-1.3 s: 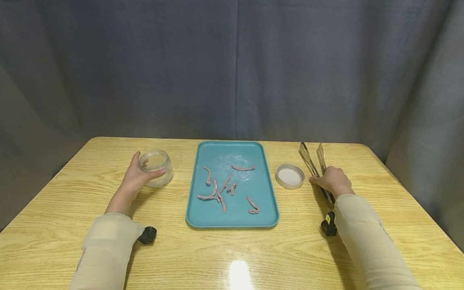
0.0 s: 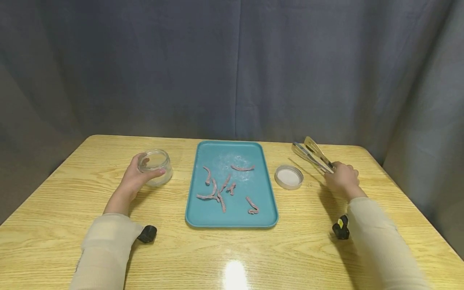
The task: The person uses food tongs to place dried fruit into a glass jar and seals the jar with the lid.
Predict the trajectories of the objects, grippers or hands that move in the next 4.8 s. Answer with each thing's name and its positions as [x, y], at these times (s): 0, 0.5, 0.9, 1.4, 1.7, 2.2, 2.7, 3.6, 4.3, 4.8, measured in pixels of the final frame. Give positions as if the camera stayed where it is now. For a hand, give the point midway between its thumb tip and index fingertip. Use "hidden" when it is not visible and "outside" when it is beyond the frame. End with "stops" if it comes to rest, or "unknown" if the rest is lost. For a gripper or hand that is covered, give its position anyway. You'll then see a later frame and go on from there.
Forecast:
metal food tongs: [325, 164] [317, 157] [301, 159] [285, 167] [282, 170] [279, 171] [281, 172] [282, 174] [286, 170] [289, 163]
pink dried fruit strip: [242, 169] [242, 169] [242, 169] [242, 169] [242, 169] [242, 169] [240, 169] [239, 170] [242, 169] [245, 159]
right hand: [325, 168] [317, 159] [302, 163] [288, 168] [283, 171] [280, 172] [279, 172] [280, 173] [285, 170] [290, 163]

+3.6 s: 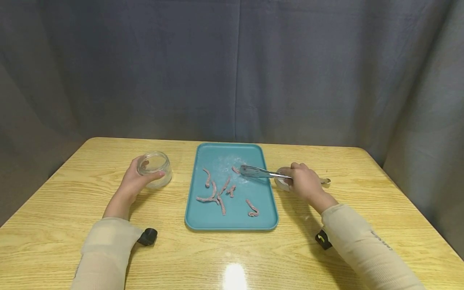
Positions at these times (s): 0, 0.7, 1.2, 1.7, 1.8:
metal food tongs: [282, 176] [286, 172] [289, 165] [291, 147] [290, 144]
pink dried fruit strip: [239, 172] [242, 171] [245, 161] [241, 138] [240, 134]
right hand: [280, 175] [285, 171] [290, 165] [290, 149] [290, 147]

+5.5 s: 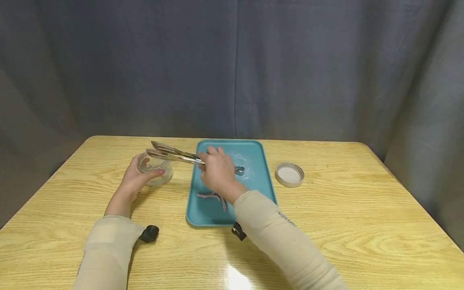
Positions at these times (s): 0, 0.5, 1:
metal food tongs: [193, 159] [200, 150] [214, 145]
right hand: [201, 159] [205, 150] [217, 147]

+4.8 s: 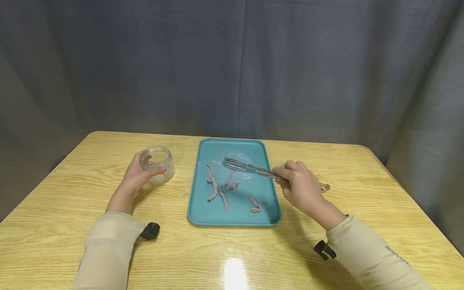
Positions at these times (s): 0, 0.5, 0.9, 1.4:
metal food tongs: [273, 174] [277, 159] [265, 147] [241, 136]
pink dried fruit strip: [222, 164] [225, 145] [211, 133] [186, 120]
right hand: [273, 175] [277, 160] [266, 149] [246, 139]

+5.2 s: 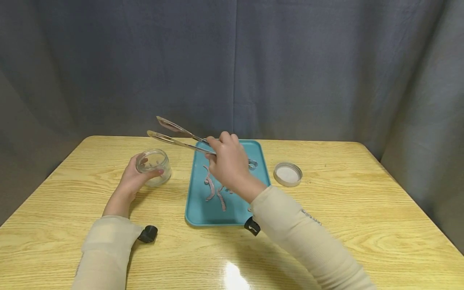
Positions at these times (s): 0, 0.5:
metal food tongs: [202, 146] [225, 150]
right hand: [209, 147] [227, 149]

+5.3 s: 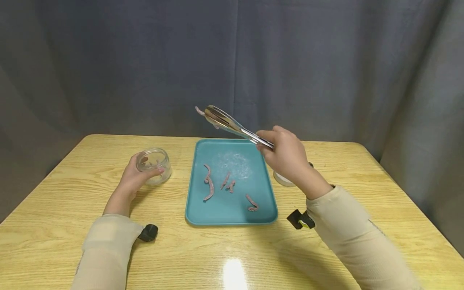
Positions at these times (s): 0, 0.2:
metal food tongs: [257, 139] [246, 135]
pink dried fruit strip: [207, 118] [195, 112]
right hand: [256, 143] [246, 139]

